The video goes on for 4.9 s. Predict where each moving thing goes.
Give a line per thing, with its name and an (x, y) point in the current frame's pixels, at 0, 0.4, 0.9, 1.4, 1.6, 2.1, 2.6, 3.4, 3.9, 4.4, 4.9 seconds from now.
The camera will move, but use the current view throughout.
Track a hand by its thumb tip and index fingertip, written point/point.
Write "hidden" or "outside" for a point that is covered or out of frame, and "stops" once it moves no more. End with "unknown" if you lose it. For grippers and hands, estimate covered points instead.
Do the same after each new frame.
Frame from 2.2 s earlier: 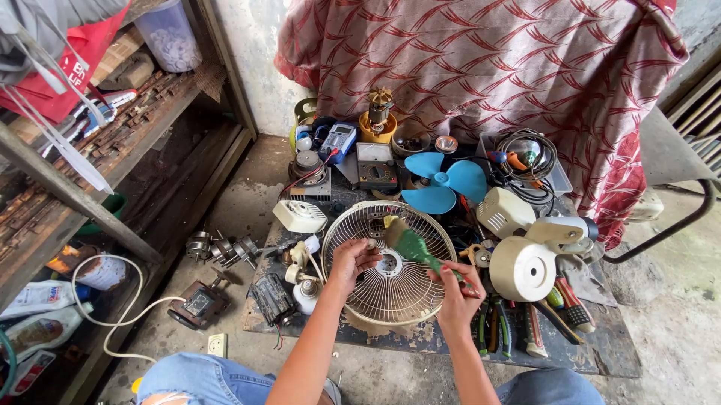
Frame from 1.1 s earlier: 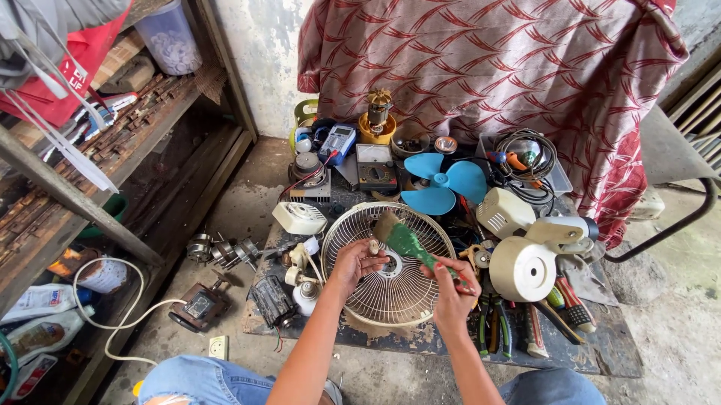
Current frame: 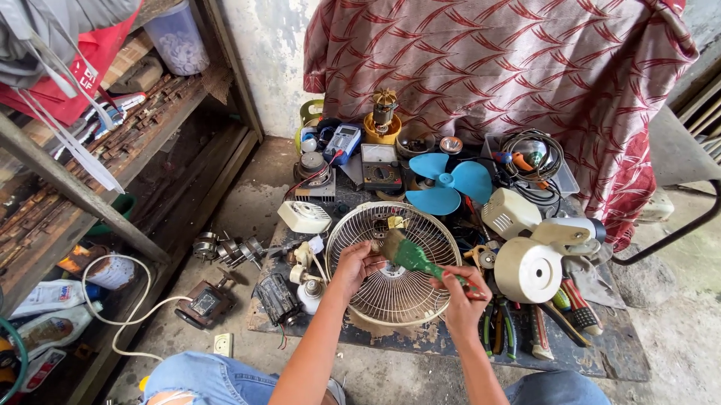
green paintbrush: (416, 258) (413, 260) (419, 245) (419, 274) (420, 274) (421, 272) (422, 271) (425, 267) (405, 263) (416, 268) (420, 263)
small round metal fan part: (374, 245) (377, 246) (381, 248) (376, 224) (357, 194) hidden hidden hidden hidden hidden hidden
small whitish shaft piece: hidden hidden hidden hidden (360, 251) (360, 251) (360, 251) (376, 245) (368, 254) (375, 255) (377, 259)
left hand: (371, 246)/(376, 243) (373, 249)/(380, 246) (374, 247)/(382, 241) (379, 232)/(375, 219) (363, 201)/(354, 187) (338, 210)/(345, 187) (345, 210)/(356, 186) (380, 254)/(376, 242) (374, 257)/(368, 236) (376, 260)/(378, 238) (375, 263)/(377, 242)
right hand: (447, 273)/(446, 272) (444, 270)/(443, 270) (449, 261)/(448, 258) (442, 286)/(440, 283) (445, 288)/(443, 285) (447, 290)/(445, 289) (449, 290)/(447, 288) (448, 289)/(449, 282) (430, 288)/(429, 283) (448, 288)/(447, 285) (441, 282)/(440, 277)

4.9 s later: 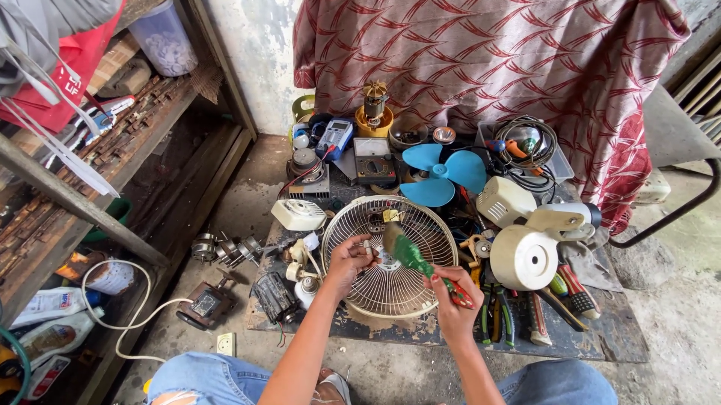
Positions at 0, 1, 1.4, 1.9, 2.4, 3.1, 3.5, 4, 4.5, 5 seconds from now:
green paintbrush: (413, 258) (403, 263) (422, 271) (425, 270) (406, 267) (408, 263) (426, 257) (406, 256) (412, 257) (411, 260)
left hand: (371, 259)/(372, 238) (365, 256)/(367, 236) (365, 251)/(353, 255) (371, 264)/(361, 257) (371, 261)/(373, 243) (370, 257)/(368, 240) (370, 259)/(370, 239) (373, 265)/(373, 236) (370, 251)/(372, 236) (371, 251)/(369, 241)
right hand: (435, 277)/(434, 271) (434, 281)/(433, 277) (451, 289)/(451, 286) (456, 290)/(455, 288) (428, 296)/(429, 291) (440, 285)/(439, 281) (445, 281)/(446, 277) (430, 282)/(430, 278) (444, 278)/(442, 276) (437, 284)/(437, 283)

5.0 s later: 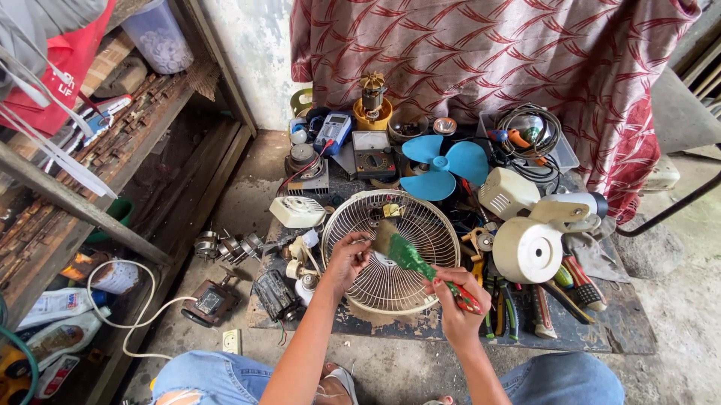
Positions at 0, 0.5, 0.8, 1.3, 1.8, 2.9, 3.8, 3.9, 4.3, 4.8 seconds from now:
green paintbrush: (410, 255) (415, 250) (425, 250) (427, 258) (425, 253) (424, 266) (422, 267) (423, 268) (430, 266) (431, 264)
small black plastic part: (371, 244) (372, 239) (367, 247) hidden hidden (328, 196) hidden hidden hidden hidden
left hand: (371, 246)/(369, 236) (370, 244)/(366, 245) (365, 242)/(360, 244) (369, 260)/(366, 257) (374, 234)/(371, 237) (328, 183)/(332, 188) (322, 196)/(323, 193) (318, 197)/(323, 197) (343, 195)/(353, 198) (347, 268)/(354, 269)
right hand: (437, 279)/(437, 278) (438, 275)/(439, 273) (445, 272)/(444, 267) (448, 281)/(446, 276) (446, 277)/(446, 274) (453, 290)/(452, 286) (451, 288)/(449, 287) (452, 290)/(451, 286) (458, 288)/(457, 285) (461, 287)/(460, 284)

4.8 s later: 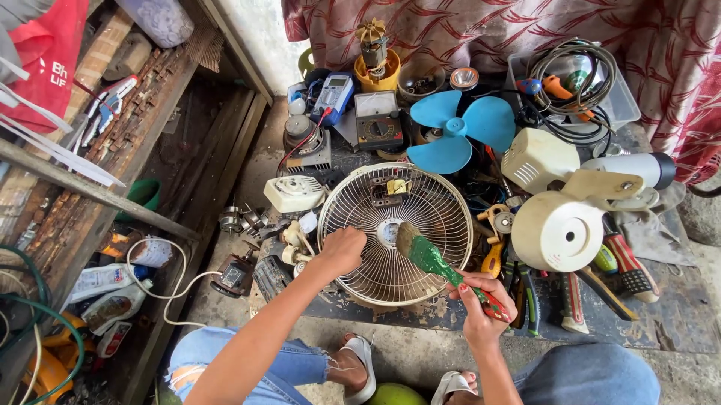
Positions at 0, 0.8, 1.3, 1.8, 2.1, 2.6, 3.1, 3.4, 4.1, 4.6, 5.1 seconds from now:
green paintbrush: (430, 258) (419, 258) (414, 271) (405, 271) (404, 279) (376, 224) (387, 264) (429, 249) (439, 243) (437, 232) (405, 243)
small whitish shaft piece: hidden (377, 246) (335, 213) hidden hidden hidden hidden hidden hidden hidden hidden
left hand: (347, 255)/(352, 257) (377, 254)/(380, 239) (338, 221)/(339, 206) (305, 202)/(318, 183) (316, 209)/(328, 192) (381, 306)/(387, 301) (380, 307)/(389, 300) (385, 308)/(391, 299) (397, 288)/(386, 281) (378, 261)/(363, 232) (378, 258)/(366, 233)
right hand: (465, 285)/(463, 281) (451, 290)/(451, 285) (432, 293)/(429, 289) (419, 299)/(414, 296) (422, 309)/(420, 304) (395, 229)/(392, 223) (413, 264)/(407, 262) (456, 256)/(448, 251) (454, 258)/(448, 251) (448, 248)/(441, 247) (419, 263)/(414, 267)

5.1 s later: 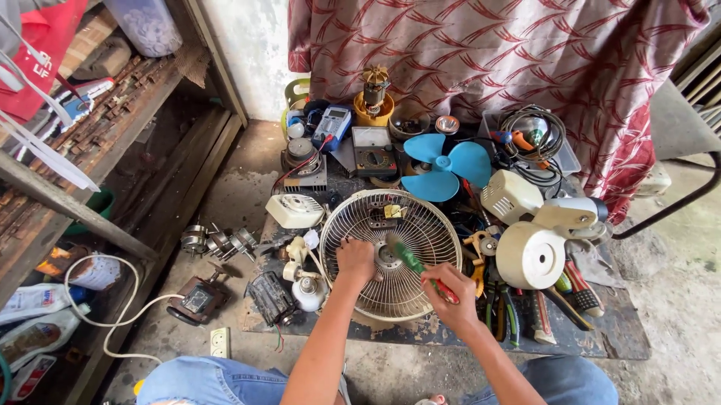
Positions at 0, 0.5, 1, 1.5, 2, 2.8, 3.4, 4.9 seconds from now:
green paintbrush: (411, 261) (380, 235) (392, 214) (415, 222) (427, 220) (401, 204) (427, 220) (413, 233)
small dark motor with yellow coil: (385, 216) (385, 216) (385, 216) (385, 216) (385, 216) (385, 216) (385, 216) (355, 223)
left hand: (374, 278)/(362, 254) (375, 272)/(363, 256) (381, 282)/(361, 255) (381, 281)/(360, 253) (381, 283)/(360, 254) (382, 283)/(360, 250) (382, 282)/(361, 250) (355, 235)/(343, 223)
right hand: (423, 279)/(420, 282) (393, 250)/(390, 249) (406, 223)/(400, 217) (428, 230)/(425, 225) (438, 231)/(435, 224) (422, 217)/(422, 214) (438, 229)/(438, 222) (431, 245)/(430, 241)

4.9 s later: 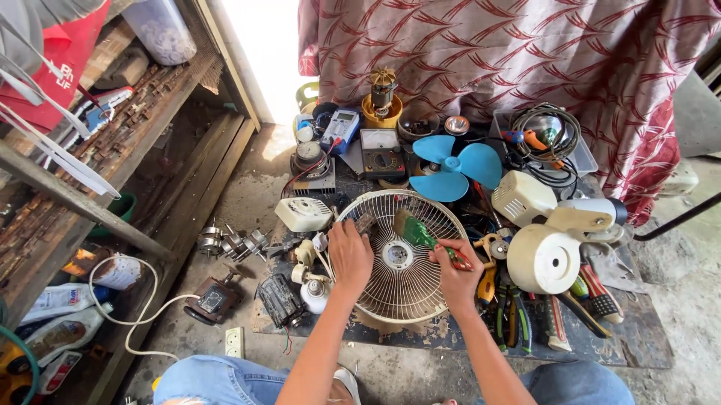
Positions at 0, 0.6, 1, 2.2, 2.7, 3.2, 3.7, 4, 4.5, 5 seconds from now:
green paintbrush: (420, 234) (443, 240) (427, 226) (369, 216) (415, 224) (387, 206) (365, 197) (358, 201) (408, 190) (402, 204)
small dark motor with yellow coil: (363, 224) (390, 211) (387, 211) (361, 224) (363, 218) (366, 219) (369, 213) (368, 213) (373, 214) hidden
left hand: (363, 236)/(350, 224) (377, 220)/(372, 210) (382, 236)/(362, 207) (380, 235)/(358, 209) (369, 235)/(353, 211) (379, 249)/(374, 223) (382, 247)/(373, 221) (383, 250)/(373, 221) stops
right hand: (439, 247)/(438, 243) (467, 257)/(466, 256) (448, 247)/(448, 246) (382, 230)/(381, 226) (428, 243)/(425, 241) (404, 214)/(403, 211) (380, 195)/(371, 192) (369, 194)/(361, 191) (428, 185)/(423, 178) (429, 205)/(430, 200)

